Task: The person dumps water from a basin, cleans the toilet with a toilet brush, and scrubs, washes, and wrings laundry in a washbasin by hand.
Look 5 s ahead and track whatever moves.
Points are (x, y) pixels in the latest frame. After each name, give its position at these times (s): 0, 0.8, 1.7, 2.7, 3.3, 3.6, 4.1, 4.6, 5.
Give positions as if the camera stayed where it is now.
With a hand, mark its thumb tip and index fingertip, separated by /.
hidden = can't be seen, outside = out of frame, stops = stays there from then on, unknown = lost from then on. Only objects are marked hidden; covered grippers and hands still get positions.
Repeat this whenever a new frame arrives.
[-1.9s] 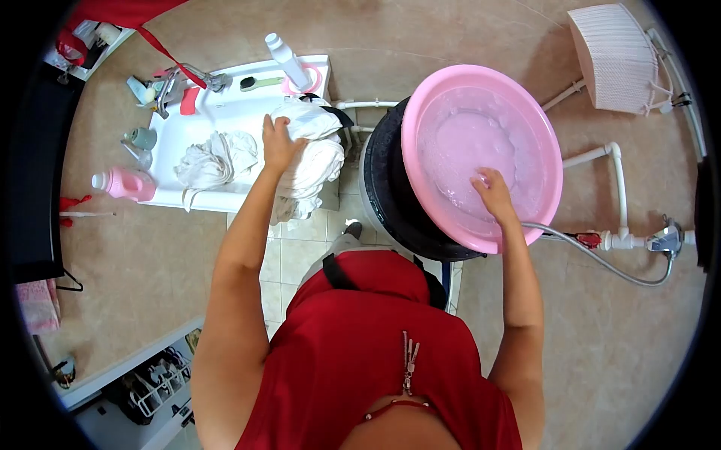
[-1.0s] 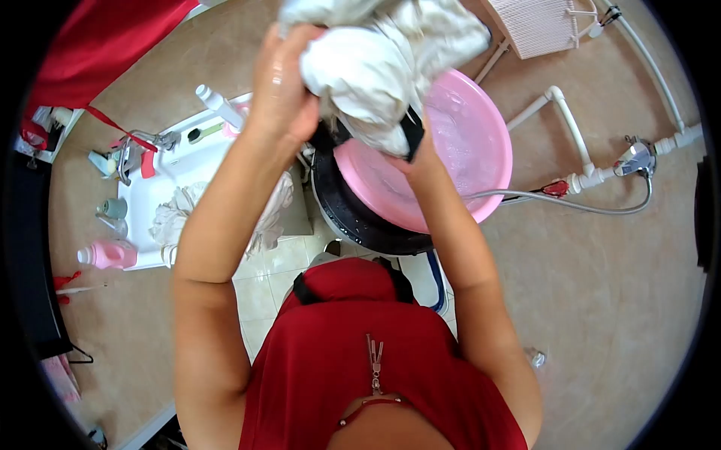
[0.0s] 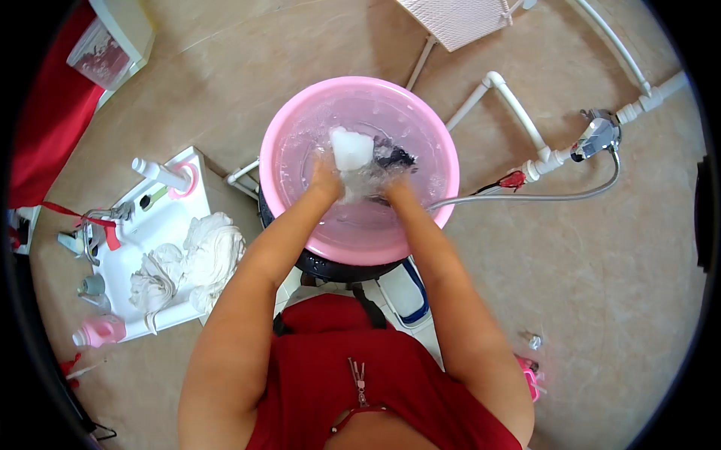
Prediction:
white garment with black trim: (366, 161) (363, 168) (354, 153) (364, 167) (353, 163) (368, 164) (374, 168) (356, 173) (360, 160)
left hand: (339, 187)/(338, 160) (331, 144)/(305, 124) (350, 174)/(334, 158) (334, 147)/(330, 127) (347, 192)/(344, 162) (353, 159)/(352, 151) (414, 163)/(402, 153) (318, 183)/(315, 146) (332, 199)/(325, 157)
right hand: (374, 183)/(378, 171) (528, 150)/(561, 130) (367, 176)/(375, 164) (385, 168)/(394, 167) (374, 164)/(382, 143) (397, 144)/(408, 143) (390, 150)/(373, 143) (432, 149)/(443, 129) (364, 188)/(367, 153)

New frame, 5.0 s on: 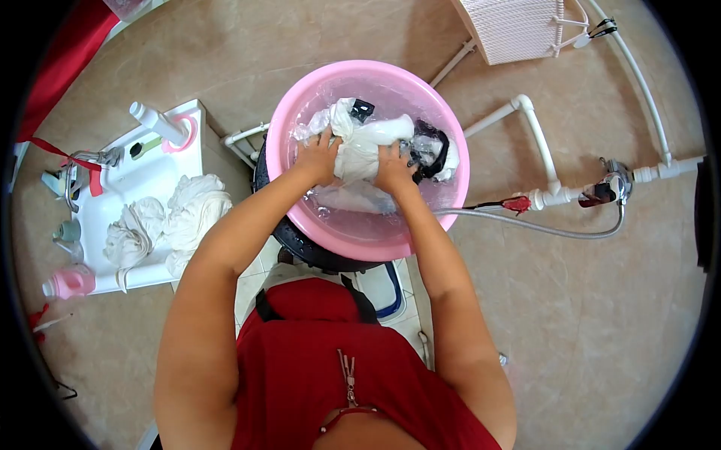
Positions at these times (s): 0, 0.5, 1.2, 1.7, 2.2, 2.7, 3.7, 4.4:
white garment with black trim: (374, 150) (373, 151) (429, 103) (434, 139) (445, 162) (426, 161) (138, 222) (140, 232)
plain white garment: (198, 208) (198, 208) (198, 208) (198, 208) (198, 208) (198, 208) (198, 208) (170, 180)
left hand: (337, 185)/(338, 138) (342, 176)/(328, 139) (374, 87)/(421, 101) (406, 118)/(425, 116) (450, 171)/(454, 162) (421, 194)/(411, 180) (126, 247)/(102, 232) (156, 193)/(151, 177)
right hand: (372, 179)/(381, 144) (381, 169)/(385, 149) (481, 115)/(468, 79) (487, 154)/(470, 132) (430, 160)/(419, 143) (407, 149)/(393, 136) (341, 157)/(333, 161) (358, 169)/(349, 171)

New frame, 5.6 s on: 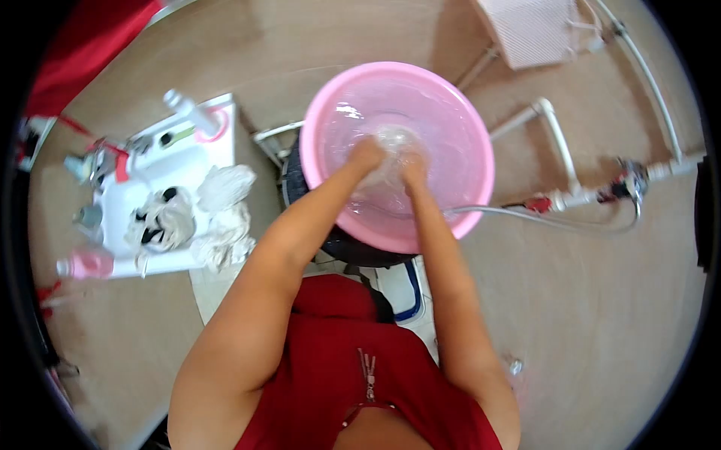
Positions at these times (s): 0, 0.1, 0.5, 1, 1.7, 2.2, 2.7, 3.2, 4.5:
plain white garment: (389, 157) (396, 171) (397, 153) (393, 157) (412, 146) (407, 135) (392, 133) (414, 127) (391, 157)
left hand: (381, 152)/(374, 138) (405, 151)/(405, 144) (435, 146)/(431, 146) (381, 138)/(376, 119) (462, 166)/(449, 163) (353, 82)/(343, 82) (363, 152)/(365, 138) (388, 83)/(378, 81) (348, 164)/(346, 152)
right hand: (398, 151)/(404, 143) (406, 143)/(399, 141) (412, 133)/(396, 131) (432, 147)/(444, 132) (419, 138)/(401, 134) (468, 143)/(470, 140) (411, 158)/(416, 142) (471, 107)/(470, 110) (421, 173)/(433, 147)

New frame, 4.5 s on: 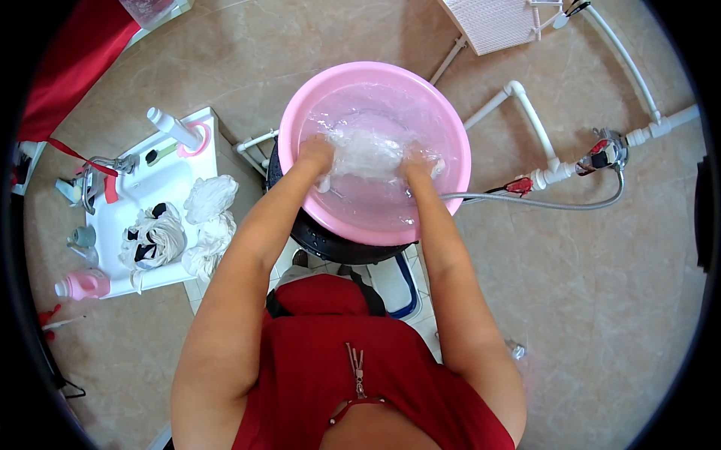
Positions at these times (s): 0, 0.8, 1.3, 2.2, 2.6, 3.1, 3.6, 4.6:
plain white garment: (367, 154) (426, 126) (429, 163) (397, 175) (243, 158) (155, 237) stops
thin white garment: (211, 197) (211, 197) (211, 197) (211, 197) (211, 197) (211, 197) (205, 186) (367, 144)
left hand: (325, 164)/(323, 153) (385, 110)/(399, 108) (406, 143)/(423, 136) (387, 172)/(381, 162) (203, 151)/(189, 149) (180, 239)/(162, 222) (188, 179)/(183, 179) (356, 166)/(345, 132)
right hand: (399, 167)/(409, 140) (474, 124)/(453, 103) (454, 141)/(436, 120) (385, 150)/(371, 151) (337, 150)/(327, 148) (362, 153)/(354, 155) (374, 162)/(365, 163) (382, 164)/(399, 142)

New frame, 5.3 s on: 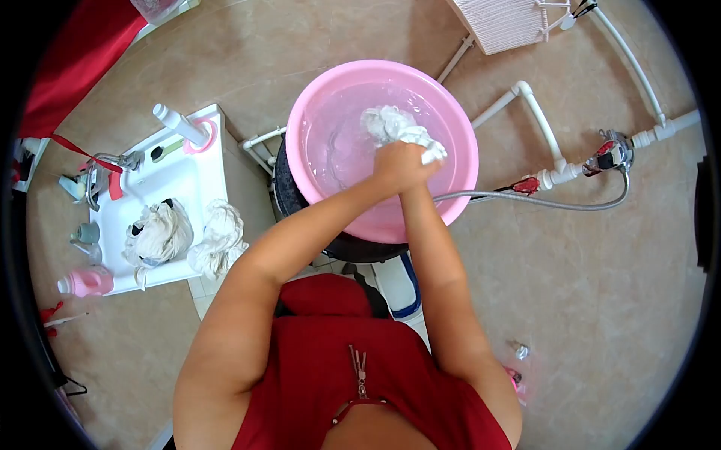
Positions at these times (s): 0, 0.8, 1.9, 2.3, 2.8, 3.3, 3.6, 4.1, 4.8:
thin white garment: (402, 133) (387, 136) (418, 85) (404, 115) (388, 128) (387, 142) (376, 156) (391, 163) (384, 147)
left hand: (436, 161)/(415, 157) (353, 141)/(338, 119) (342, 61)/(339, 61) (335, 70)/(330, 67) (354, 168)/(366, 142) (366, 144)/(354, 120) (423, 151)/(416, 146) (392, 100)/(379, 101) (394, 155)/(382, 137)
right hand: (413, 127)/(388, 121) (402, 154)/(411, 132) (528, 53)/(524, 51) (483, 99)/(483, 100) (400, 172)/(402, 145) (417, 135)/(422, 122) (410, 129)/(398, 129) (429, 116)/(419, 115) (409, 142)/(397, 146)

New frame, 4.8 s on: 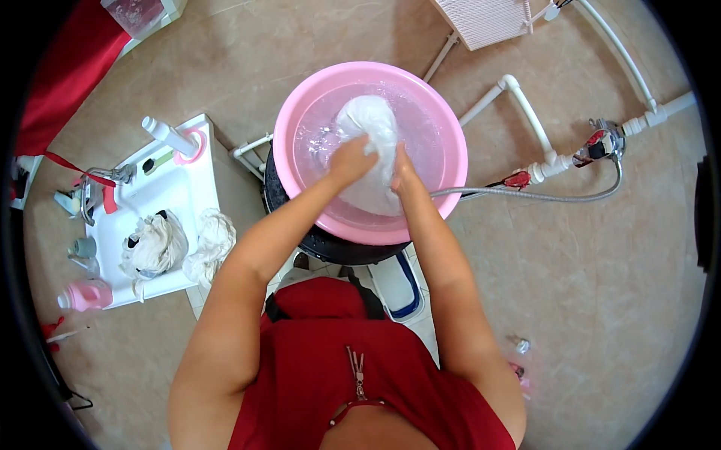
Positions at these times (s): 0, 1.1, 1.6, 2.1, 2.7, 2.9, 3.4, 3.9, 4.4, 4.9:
thin white garment: (371, 148) (367, 133) (368, 145) (404, 104) (411, 151) (401, 147) (385, 140) (355, 150) (94, 200) (132, 274)
left hand: (380, 156)/(368, 138) (341, 175)/(342, 133) (341, 147)/(328, 133) (374, 81)/(399, 88) (390, 117)/(413, 123) (376, 105)/(402, 131) (377, 108)/(377, 110) (351, 127)/(344, 131) (83, 205)/(80, 202) (190, 251)/(173, 246)
right hand: (396, 142)/(385, 147) (376, 157)/(393, 126) (399, 128)/(401, 123) (454, 90)/(453, 92) (436, 124)/(416, 108) (433, 116)/(414, 108) (411, 112)/(402, 113) (373, 124)/(355, 126) (384, 139)/(377, 141) (378, 149)/(374, 151)

